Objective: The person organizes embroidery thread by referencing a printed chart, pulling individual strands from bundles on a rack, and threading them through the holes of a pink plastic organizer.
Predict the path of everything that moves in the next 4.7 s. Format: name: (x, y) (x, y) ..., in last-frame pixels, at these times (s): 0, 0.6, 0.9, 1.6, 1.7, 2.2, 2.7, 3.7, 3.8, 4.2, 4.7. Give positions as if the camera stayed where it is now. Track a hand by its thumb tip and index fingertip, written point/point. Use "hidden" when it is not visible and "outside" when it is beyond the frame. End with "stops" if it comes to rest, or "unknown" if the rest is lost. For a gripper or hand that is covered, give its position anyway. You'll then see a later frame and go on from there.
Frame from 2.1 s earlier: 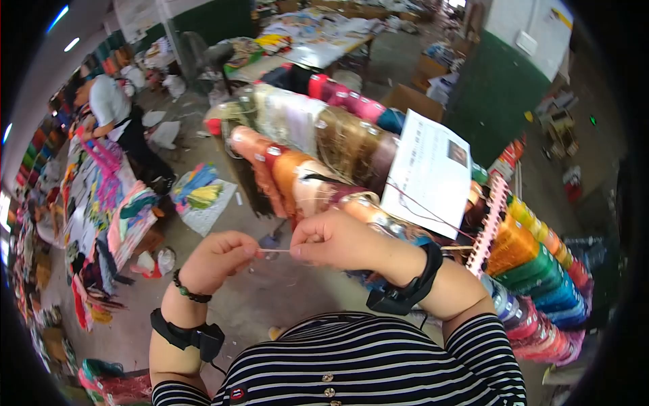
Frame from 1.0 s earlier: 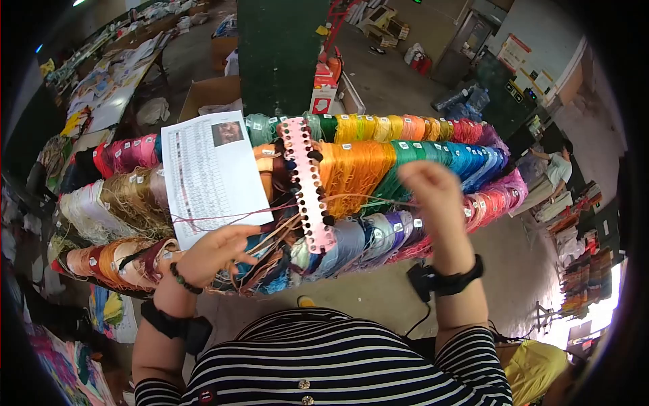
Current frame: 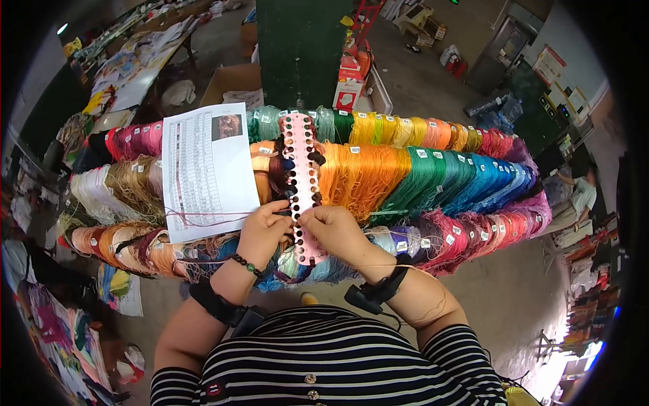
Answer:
pink plastic thread organizer: (304, 188) (302, 184) (303, 183) (300, 187) (299, 187) (300, 188) (300, 189) (302, 188) (301, 189) (280, 190) (254, 168)
printed paper color chart: (209, 171) (209, 171) (209, 171) (209, 171) (209, 171) (209, 171) (209, 171) (209, 171) (211, 172) (196, 179) (174, 173)
light peach thread strand: (396, 267) (395, 262) (393, 261) (390, 259) (391, 259) (383, 261) (284, 224) (209, 252) (212, 252) (212, 252) hidden
left hand: (290, 220)/(285, 203) (287, 209)/(280, 193) (289, 215)/(281, 191) (279, 210)/(279, 191) (279, 208)/(281, 190) (278, 211)/(282, 188) (284, 238)/(284, 205) (159, 239)/(156, 228) (168, 234)/(163, 220) (150, 219)/(146, 200) (113, 239)/(120, 217)
right hand: (304, 220)/(305, 229) (302, 212)/(303, 223) (301, 210)/(305, 222) (304, 214)/(304, 212) (304, 214)/(304, 213) (304, 223)/(304, 216) (308, 217)/(319, 215) (309, 221)/(314, 211) (310, 221)/(315, 211) (291, 216)/(307, 182) (163, 210)/(161, 191)

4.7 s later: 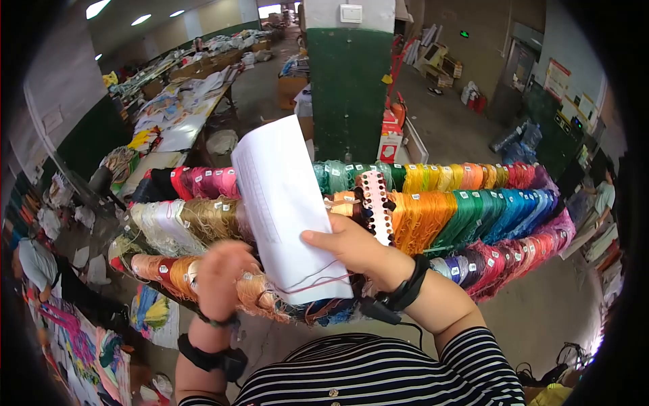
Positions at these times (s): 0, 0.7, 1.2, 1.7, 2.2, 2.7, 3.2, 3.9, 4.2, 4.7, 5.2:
pink plastic thread organizer: (377, 207) (376, 229) (388, 223) (536, 172) (521, 167) (389, 225) (373, 231) (346, 234) stops
printed paper color chart: (289, 211) (277, 255) (285, 250) (297, 245) (341, 233) (344, 241) (335, 231) stops
left hand: (240, 260)/(246, 242) (244, 249)/(247, 243) (252, 241)/(255, 237) (263, 235)/(266, 229) (313, 221)/(316, 214) (316, 227)/(317, 223) (207, 301)/(210, 299) (186, 300)/(189, 291) (215, 293)/(213, 289) (216, 293)/(215, 292) (220, 295)/(221, 292)
right hand: (304, 236)/(291, 223) (384, 239)/(395, 225) (399, 235)/(394, 228) (539, 190)/(534, 181) (530, 173)/(522, 170) (396, 239)/(394, 236) (389, 235)/(385, 231) (244, 292)/(224, 272) stops

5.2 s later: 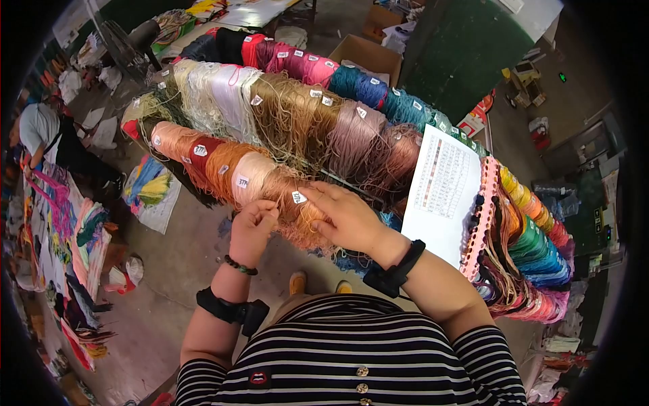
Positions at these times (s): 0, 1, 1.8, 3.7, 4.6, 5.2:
copper brown thread strand: hidden hidden hidden (279, 219) (198, 256) (212, 263)
left hand: (275, 212)/(276, 208) (269, 212)/(271, 210) (277, 210)/(279, 213) (276, 213)/(274, 214) (119, 320)/(119, 315) (222, 273)/(237, 277)
right hand: (319, 222)/(305, 189) (319, 222)/(306, 187) (319, 222)/(306, 188) (319, 222)/(306, 188) (291, 212)/(280, 176) (255, 276)/(227, 255)

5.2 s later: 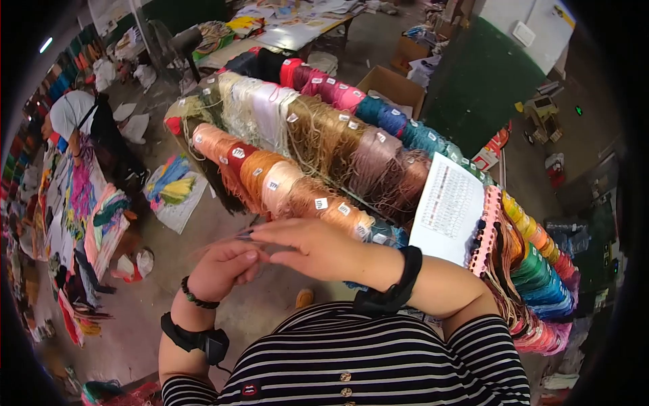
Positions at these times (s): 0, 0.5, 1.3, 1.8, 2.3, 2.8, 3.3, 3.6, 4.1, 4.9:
pink plastic thread organizer: (486, 230) (486, 230) (486, 230) (486, 230) (502, 261) (507, 263) (511, 260) (509, 258) stops
copper brown thread strand: (243, 240) (449, 153) (558, 306) (502, 286) hidden hidden hidden hidden (483, 275) (481, 273)
left hand: (250, 251)/(261, 257) (342, 231)/(347, 244) (490, 261)/(485, 267) (473, 277)/(470, 274) (476, 276)/(477, 259) (480, 273)/(486, 255) (475, 269)/(478, 261) (479, 275)/(476, 268) (480, 277)/(477, 266) (479, 275)/(483, 260)
right hand: (279, 254)/(260, 232) (531, 165)/(517, 157) unknown

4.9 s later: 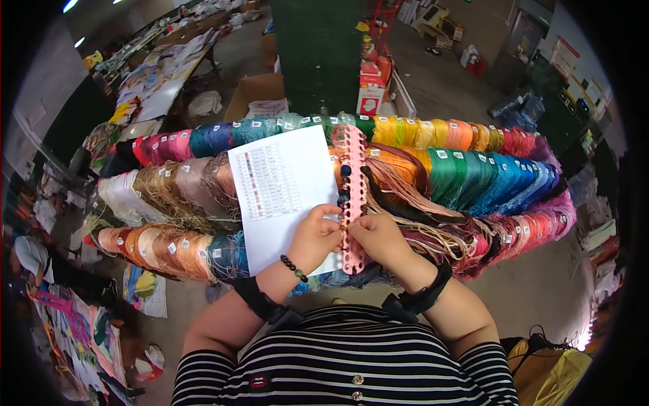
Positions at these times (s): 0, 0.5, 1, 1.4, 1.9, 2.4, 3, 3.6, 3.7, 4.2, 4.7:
pink plastic thread organizer: (352, 197) (352, 197) (352, 199) (353, 198) (353, 199) (354, 198) (353, 198) (353, 197) (353, 198) (349, 201) (365, 196)
copper brown thread strand: (344, 229) (342, 225) (336, 228) (334, 230) (332, 232) (330, 231) (323, 228) (332, 232) (337, 233) (349, 226) (263, 236)
left hand: (342, 233)/(339, 213) (339, 235)/(337, 214) (338, 233)/(336, 215) (328, 236)/(328, 219) (331, 241)/(334, 219) (337, 232)/(334, 211) (322, 225)/(320, 203) (325, 215)/(327, 203) (331, 217)/(335, 201) (339, 232)/(342, 208) (145, 230)/(155, 229)
right hand: (352, 228)/(352, 241) (348, 227)/(350, 240) (350, 228)/(350, 240) (351, 230)/(350, 239) (349, 231)/(349, 240) (348, 231)/(352, 242) (348, 229)/(355, 232) (354, 227)/(355, 228) (356, 227)/(355, 226) (355, 223)/(357, 216) (371, 216)/(369, 212)

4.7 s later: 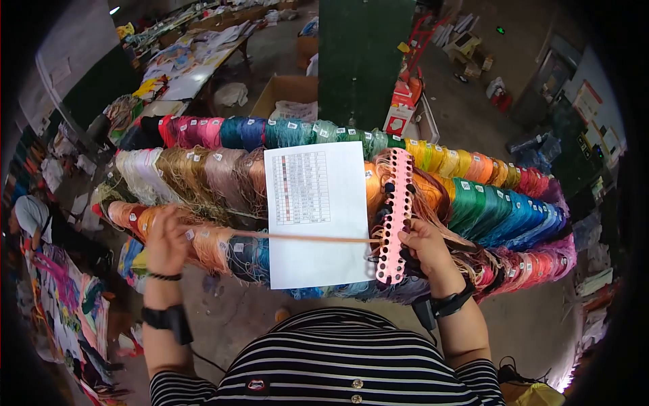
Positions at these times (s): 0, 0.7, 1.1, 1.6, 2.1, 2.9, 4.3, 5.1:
pink plastic thread organizer: (396, 215) (385, 213) (383, 213) (387, 213) (383, 209) (383, 207) (383, 207) (386, 213)
copper brown thread strand: (289, 238) (316, 263) (316, 263) (316, 263) (316, 263) (316, 263) (316, 263) hidden
thin orange-red thread strand: hidden hidden hidden hidden (142, 242) (128, 241) hidden (378, 250)
left hand: (169, 212)/(180, 212) (172, 249)/(176, 249) (170, 248)/(173, 247) (169, 248)/(170, 247) (140, 243)/(141, 241) (129, 244)/(132, 245) (344, 260)/(351, 261) (373, 256)/(370, 240)
right hand: (398, 234)/(396, 230) (387, 234)/(391, 225) (386, 234)/(390, 224) (391, 236)/(396, 226) (392, 232)/(393, 225) (279, 226)/(282, 212) (563, 250)/(557, 247) (386, 252)/(383, 263)

